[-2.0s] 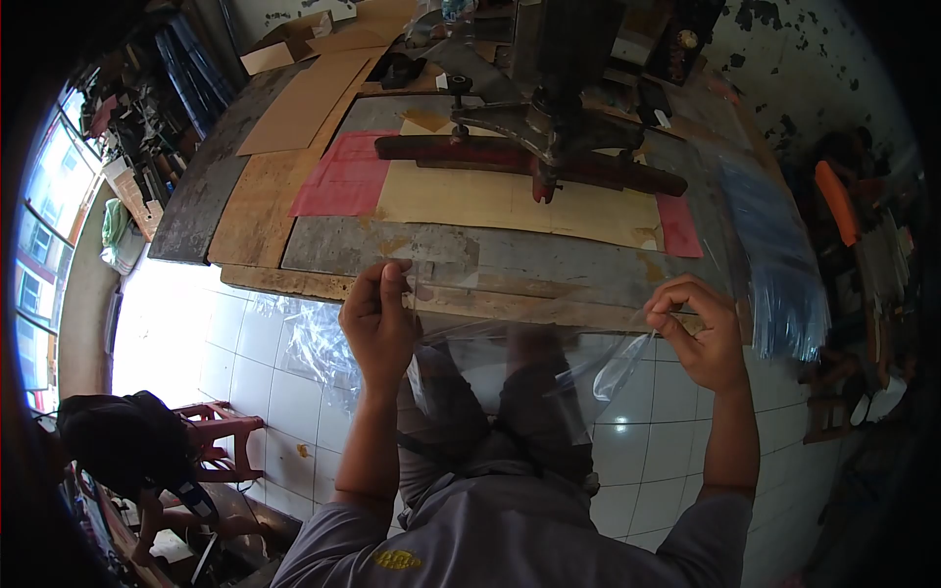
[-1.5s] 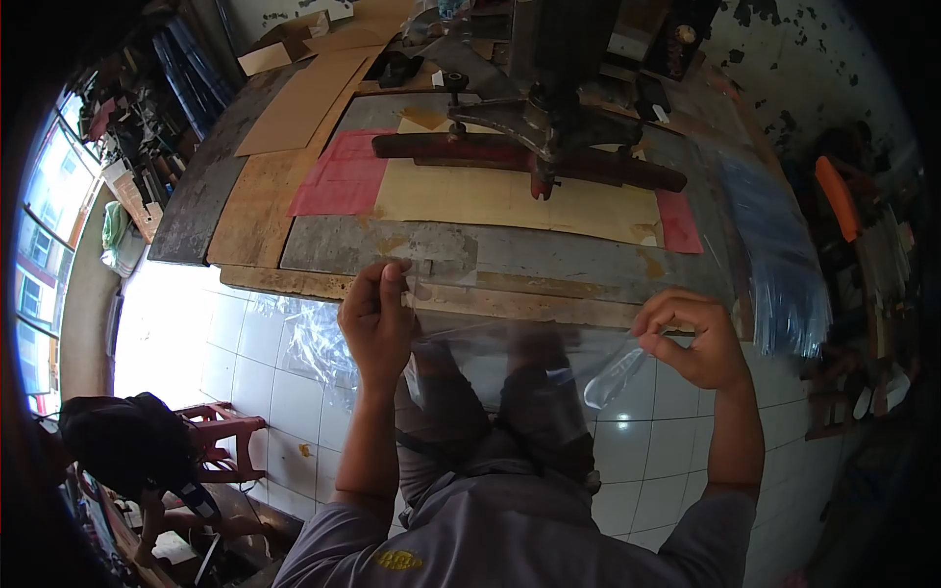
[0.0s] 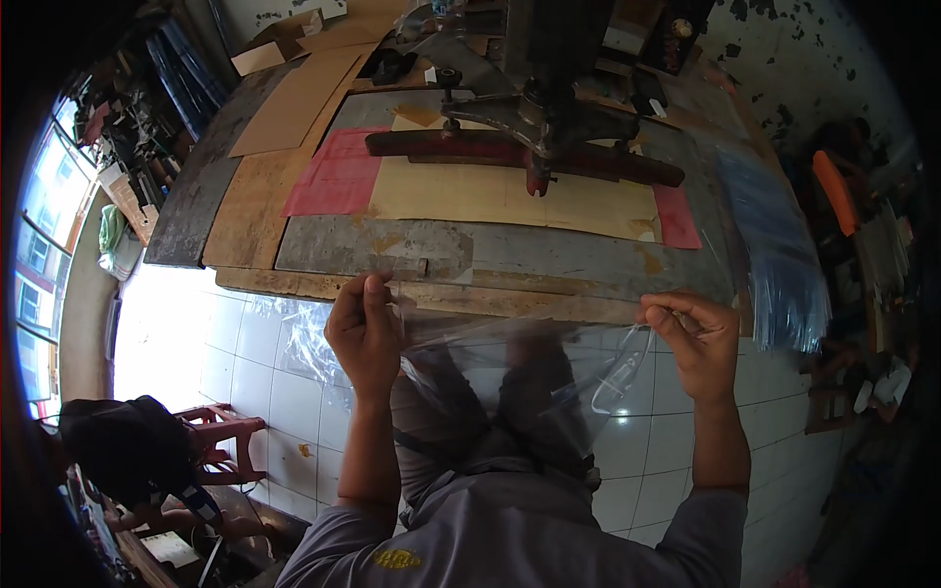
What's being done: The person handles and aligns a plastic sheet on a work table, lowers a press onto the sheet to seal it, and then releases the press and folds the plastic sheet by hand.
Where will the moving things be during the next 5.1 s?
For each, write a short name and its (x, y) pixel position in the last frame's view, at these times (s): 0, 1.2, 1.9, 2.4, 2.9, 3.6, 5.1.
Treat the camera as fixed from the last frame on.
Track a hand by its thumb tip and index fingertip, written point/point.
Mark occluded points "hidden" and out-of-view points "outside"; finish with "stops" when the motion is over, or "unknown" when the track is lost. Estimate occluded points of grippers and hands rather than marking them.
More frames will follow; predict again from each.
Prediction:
clear plastic sheet: (512, 367) (526, 356) (541, 349) (526, 353) (520, 329) (535, 325) (536, 270)
left hand: (370, 277)/(385, 276) (407, 256)/(420, 259) (429, 241)/(443, 248) (412, 258)/(421, 260) (401, 281)/(402, 277) (426, 212)/(423, 222) (445, 190)/(444, 182)
right hand: (650, 311)/(644, 299) (668, 282)/(669, 269) (687, 274)/(681, 276) (660, 291)/(654, 285) (630, 303)/(635, 297) (647, 229)/(645, 235) (630, 215)/(623, 202)

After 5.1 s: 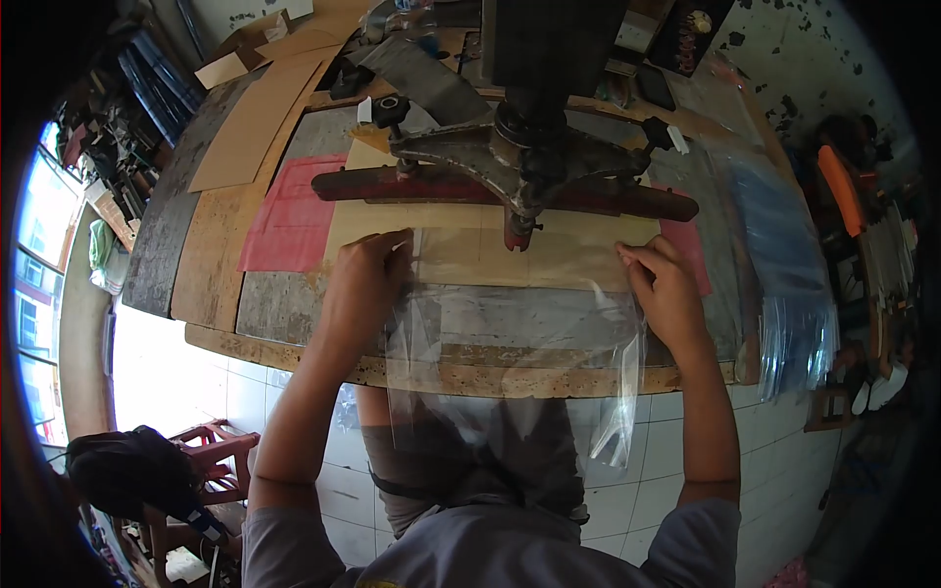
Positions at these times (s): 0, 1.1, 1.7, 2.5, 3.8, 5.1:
clear plastic sheet: (515, 341) (521, 319) stops
left hand: (404, 247)/(404, 233) (409, 226)/(416, 208) (411, 226)/(418, 207) (411, 220)/(410, 208) (381, 252)/(378, 234) (355, 379)/(314, 359)
right hand: (631, 265)/(624, 248) (633, 239)/(626, 224) (633, 238)/(626, 220) (632, 236)/(629, 223) (647, 265)/(647, 245) (668, 395)/(702, 366)

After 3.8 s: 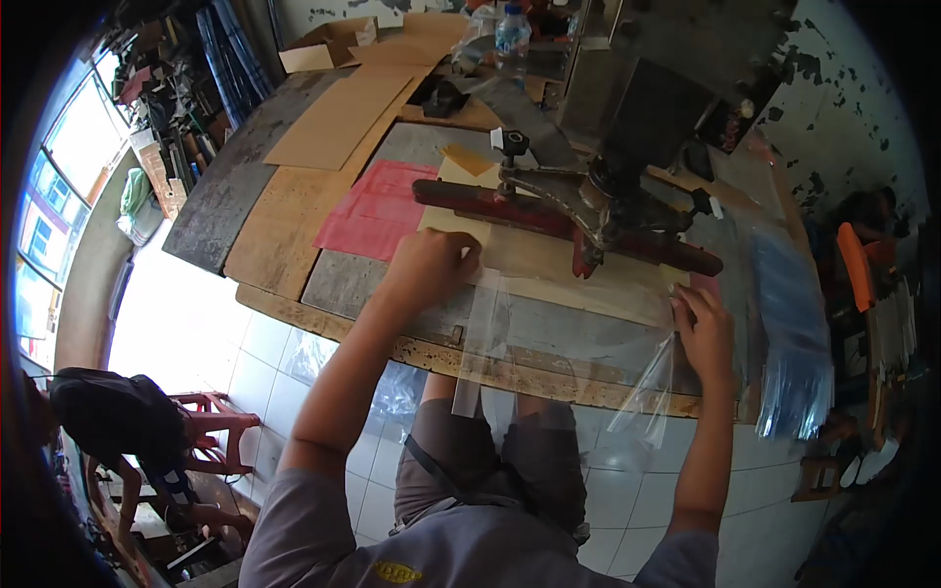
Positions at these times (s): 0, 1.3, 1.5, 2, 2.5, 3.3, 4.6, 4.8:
left hand: (470, 258)/(467, 242) (413, 367)/(382, 340) stops
right hand: (678, 306)/(680, 290) (680, 422)/(711, 401) stops

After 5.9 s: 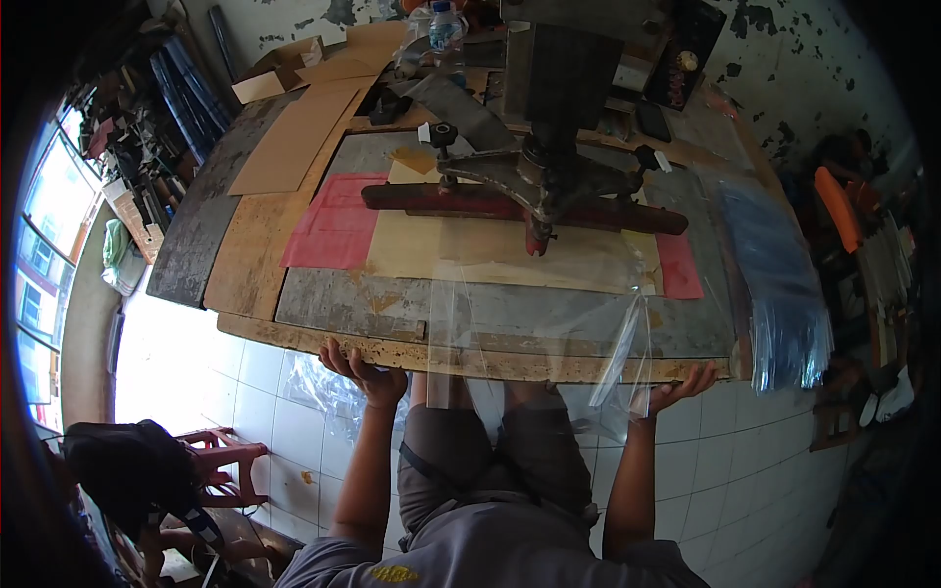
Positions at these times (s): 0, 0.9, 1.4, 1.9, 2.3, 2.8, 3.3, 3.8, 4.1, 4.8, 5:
clear plastic sheet: (537, 320) (537, 320) (537, 324) (536, 316) (537, 316) (535, 329) (528, 345) (518, 365) stops
left hand: (394, 352)/(353, 347) (385, 363)/(355, 345) (436, 268)/(445, 246) (442, 254)/(451, 238) (439, 250)/(443, 238) (437, 241)/(428, 240) (446, 270)/(428, 274) (419, 302)/(413, 289) (420, 301)/(400, 259) (422, 303)/(410, 269) (422, 303)/(411, 269)
right hand: (669, 389)/(697, 362) (671, 388)/(701, 362) (659, 261)/(648, 244) (633, 255)/(622, 238) (633, 254)/(630, 239) (640, 263)/(633, 255) (638, 296)/(623, 277) (643, 313)/(643, 302) (649, 316)/(650, 302) stops

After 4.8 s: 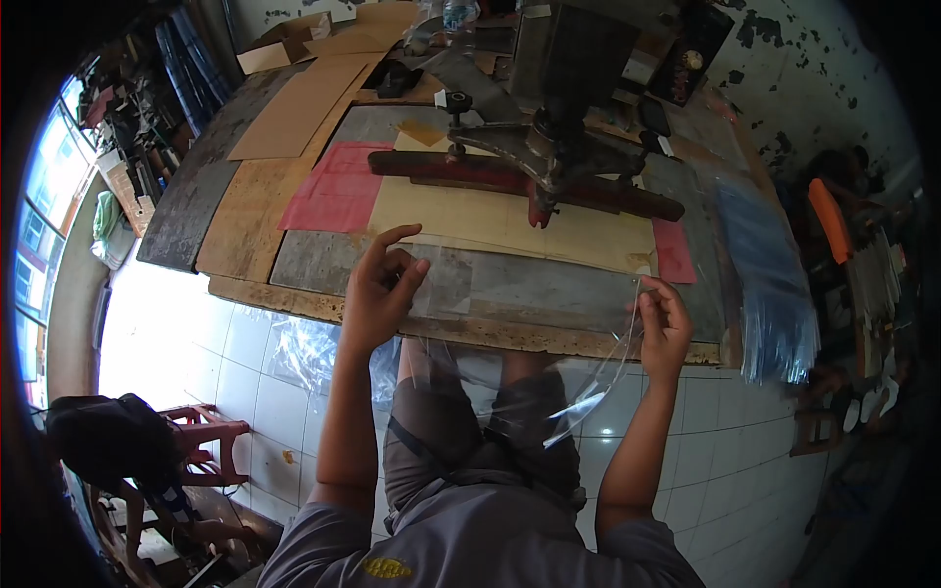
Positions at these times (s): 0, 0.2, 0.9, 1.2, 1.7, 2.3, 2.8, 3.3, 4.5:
left hand: (425, 265)/(415, 231) (425, 265)/(416, 231) (426, 268)/(418, 233) (423, 264)/(418, 229) (426, 266)/(424, 266) (424, 265)/(418, 271) (421, 270)/(426, 250) (433, 281)/(433, 261) (438, 303)/(445, 285)
right hand: (646, 295)/(643, 279) (645, 296)/(646, 275) (646, 294)/(646, 272) (648, 294)/(648, 272) (654, 292)/(653, 273) (646, 285)/(644, 269) (652, 282)/(649, 271) (652, 280)/(649, 269) (662, 279)/(660, 268)

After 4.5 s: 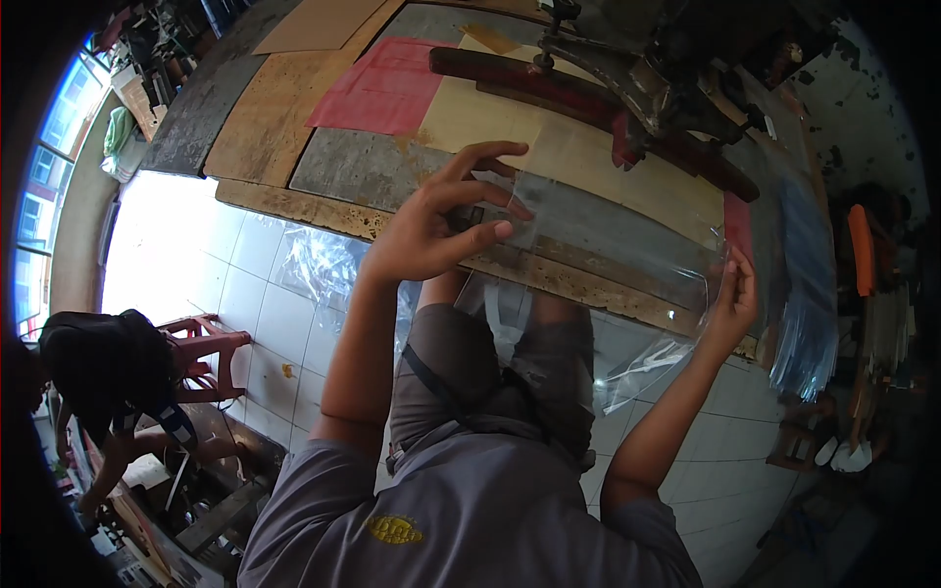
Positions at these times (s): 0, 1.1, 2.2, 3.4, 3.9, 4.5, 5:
left hand: (511, 236)/(519, 215) (498, 237)/(516, 165) (505, 250)/(525, 184) (497, 264)/(515, 198) (491, 254)/(518, 213) (482, 235)/(514, 163) (484, 231)/(510, 162)

